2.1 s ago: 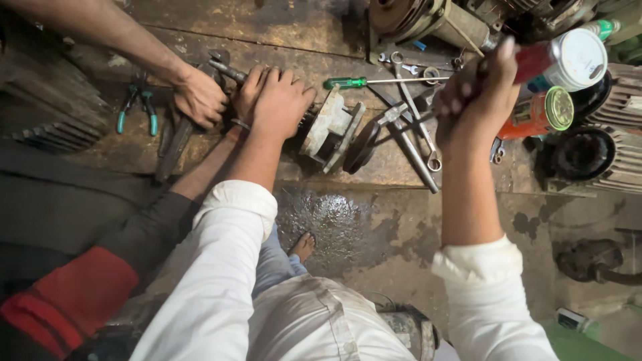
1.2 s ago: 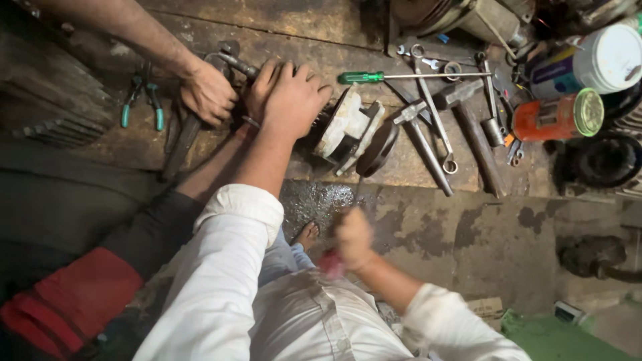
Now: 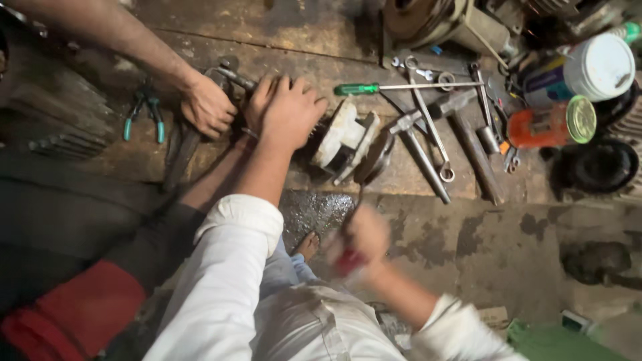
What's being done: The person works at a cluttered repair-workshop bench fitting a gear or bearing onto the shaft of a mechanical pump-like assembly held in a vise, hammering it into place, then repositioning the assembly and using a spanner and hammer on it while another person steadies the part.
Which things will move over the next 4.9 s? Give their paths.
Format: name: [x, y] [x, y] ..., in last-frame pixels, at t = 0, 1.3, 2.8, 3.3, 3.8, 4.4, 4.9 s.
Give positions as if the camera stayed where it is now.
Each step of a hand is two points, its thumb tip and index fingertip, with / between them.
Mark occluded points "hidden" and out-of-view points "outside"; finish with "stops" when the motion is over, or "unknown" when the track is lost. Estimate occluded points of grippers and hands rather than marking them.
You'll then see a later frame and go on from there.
red-handled screwdriver: [355, 219] [359, 217] [320, 225] [420, 197] [464, 79] [337, 218] [475, 94]
left hand: [310, 120]/[318, 106] [318, 111]/[328, 96] [320, 104]/[329, 90] [317, 100]/[325, 86] [312, 102]/[321, 87] [310, 101]/[319, 86] [307, 104]/[318, 84]
right hand: [362, 214]/[362, 204] [345, 231]/[343, 223] [313, 243]/[305, 234] [405, 220]/[407, 205] [520, 15]/[506, 40] [303, 239]/[302, 228] [571, 49]/[504, 79]

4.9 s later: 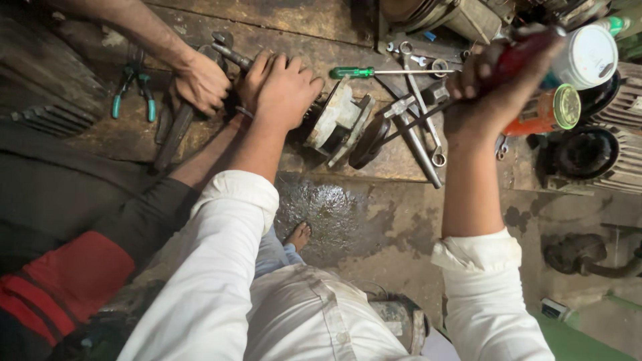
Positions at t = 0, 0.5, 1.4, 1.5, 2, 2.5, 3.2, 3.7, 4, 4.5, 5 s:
red-handled screwdriver: [461, 94] [468, 87] [318, 225] [420, 179] [446, 95] [318, 199] [479, 73] [323, 204] [306, 229] [476, 71] [360, 204]
right hand: [551, 50]/[489, 80] [561, 43]/[499, 65] [309, 248]/[310, 233] [451, 189]/[417, 163] [466, 67]/[477, 54] [299, 224]/[295, 217] [583, 18]/[528, 33] [311, 234]/[305, 225] [295, 271]/[293, 260] [570, 10]/[522, 25] [371, 189]/[358, 174]

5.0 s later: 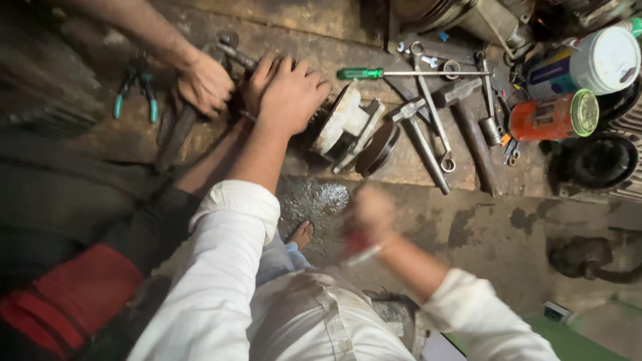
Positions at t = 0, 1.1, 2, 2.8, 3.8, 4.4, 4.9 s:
red-handled screwdriver: [362, 216] [487, 79] [481, 90] [325, 210] [450, 128] [441, 121] [441, 121]
rusty round impeller disc: [378, 149] [378, 149] [378, 149] [378, 149] [378, 149] [389, 158] [389, 164]
left hand: [309, 103]/[319, 89] [302, 104]/[314, 84] [304, 108]/[318, 86] [308, 105]/[319, 89] [307, 110]/[318, 99] [319, 121]/[330, 111] [318, 126]/[327, 118]
right hand: [374, 200]/[361, 184] [595, 28]/[536, 34] [574, 37]/[546, 31] [302, 244]/[294, 238] [437, 176]/[444, 163] [400, 135]/[412, 137] [396, 150]/[407, 152]

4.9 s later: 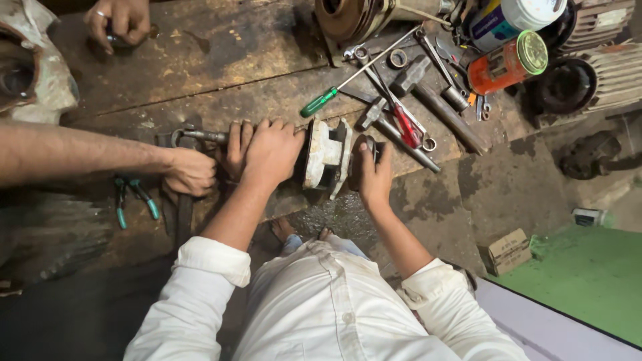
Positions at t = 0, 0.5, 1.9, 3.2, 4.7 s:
right hand: [365, 148]/[376, 143] [369, 134]/[366, 141] [359, 138]/[357, 147] [361, 130]/[365, 138] [358, 139]/[368, 138]

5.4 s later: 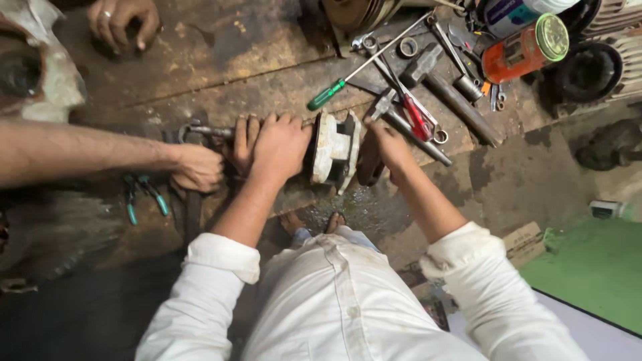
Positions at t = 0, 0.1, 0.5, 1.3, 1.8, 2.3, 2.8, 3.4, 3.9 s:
left hand: [297, 149]/[301, 138] [298, 148]/[301, 137] [297, 150]/[302, 139] [373, 140]/[365, 133] [377, 152]/[380, 141] [358, 129]/[355, 126] [357, 129]/[352, 122] [366, 155]/[365, 135] [358, 133]/[357, 122]
right hand: [374, 126]/[375, 134] [371, 128]/[380, 141] [369, 156]/[385, 141] [391, 162]/[384, 156] [397, 172]/[389, 167] [385, 163]/[386, 151] [381, 165]/[381, 150] stops

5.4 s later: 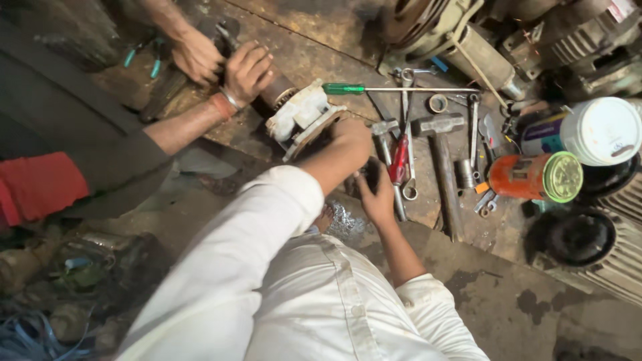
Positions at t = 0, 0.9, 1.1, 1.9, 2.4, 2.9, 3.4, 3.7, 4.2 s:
rusty round impeller disc: [354, 168] [351, 165] [352, 164] [338, 164] [348, 170] [340, 166] [343, 161] [337, 167] [359, 160]
left hand: [357, 146]/[358, 136] [367, 147]/[368, 138] [363, 146]/[363, 142] [368, 154]/[357, 123] [365, 142]/[365, 142] [297, 209]/[293, 187] [282, 197]/[274, 178] [284, 194]/[278, 175] [277, 187]/[273, 169]
right hand: [354, 174]/[367, 157] [363, 161]/[370, 143] [363, 161]/[366, 150] [337, 156]/[345, 137] [355, 199]/[368, 177] [352, 151]/[344, 149] [325, 175]/[369, 138] [318, 185]/[355, 143] [359, 173]/[386, 152]

